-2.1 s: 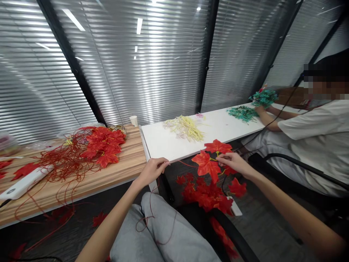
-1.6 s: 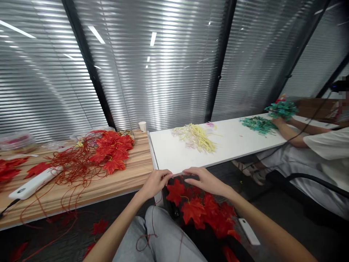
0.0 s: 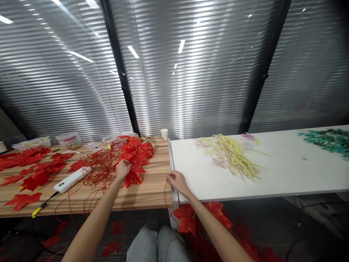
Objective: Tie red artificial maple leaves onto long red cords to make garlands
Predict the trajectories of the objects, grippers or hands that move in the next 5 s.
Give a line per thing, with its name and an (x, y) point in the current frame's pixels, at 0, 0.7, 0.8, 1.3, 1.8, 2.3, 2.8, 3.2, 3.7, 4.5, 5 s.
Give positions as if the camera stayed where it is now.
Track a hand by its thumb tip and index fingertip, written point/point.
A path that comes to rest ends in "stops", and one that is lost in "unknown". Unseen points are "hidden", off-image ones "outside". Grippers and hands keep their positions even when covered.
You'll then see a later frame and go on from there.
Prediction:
red maple leaf garland on red cord: (199, 229) (193, 220) (192, 215) (189, 203) stops
red maple leaf sprig: (134, 172) (161, 162) (165, 162) stops
left hand: (130, 165)/(129, 163) (161, 155)/(159, 152) (164, 157)/(163, 153) (166, 158)/(166, 154) (165, 159)/(166, 155) (165, 158)/(166, 156) (165, 158)/(166, 157) (166, 157)/(166, 156) (167, 157)/(167, 155) (169, 160)/(168, 155) (168, 162)/(168, 155)
right hand: (169, 176)/(168, 178) (174, 162)/(173, 164) (172, 159)/(171, 160) (167, 155)/(168, 158) (168, 159)/(167, 159) (167, 159)/(168, 159) (167, 158)/(167, 158) (167, 158)/(167, 158) (167, 159)/(166, 158) (169, 161)/(167, 159) (166, 158)/(167, 158)

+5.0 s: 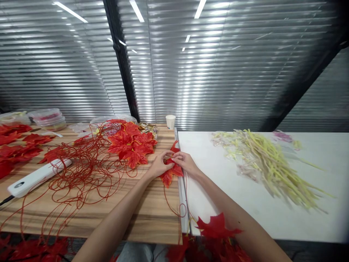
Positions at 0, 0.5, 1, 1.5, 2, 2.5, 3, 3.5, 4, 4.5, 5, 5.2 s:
red maple leaf garland on red cord: (206, 240) (206, 240) (206, 239) (206, 240) (206, 240) (206, 241) (206, 242) (207, 244) (207, 246) (207, 247) stops

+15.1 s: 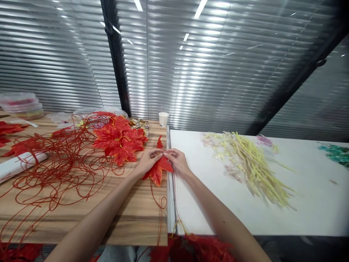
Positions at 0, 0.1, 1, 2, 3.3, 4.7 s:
red maple leaf garland on red cord: (192, 248) (192, 248) (190, 249) (190, 242) hidden (194, 240)
left hand: (164, 155)/(165, 152) (163, 155)/(165, 152) (167, 160)/(165, 159) (166, 159)/(165, 159) (158, 152)/(160, 153) (165, 157)/(165, 154)

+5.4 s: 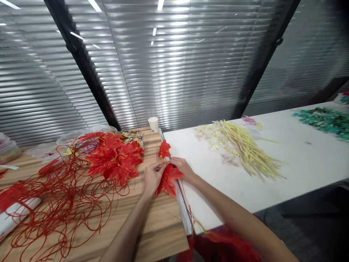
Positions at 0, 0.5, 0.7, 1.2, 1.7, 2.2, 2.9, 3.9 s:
red maple leaf garland on red cord: (214, 245) (215, 253) (215, 255) (215, 250) (217, 243) (216, 241) (216, 244) (216, 240)

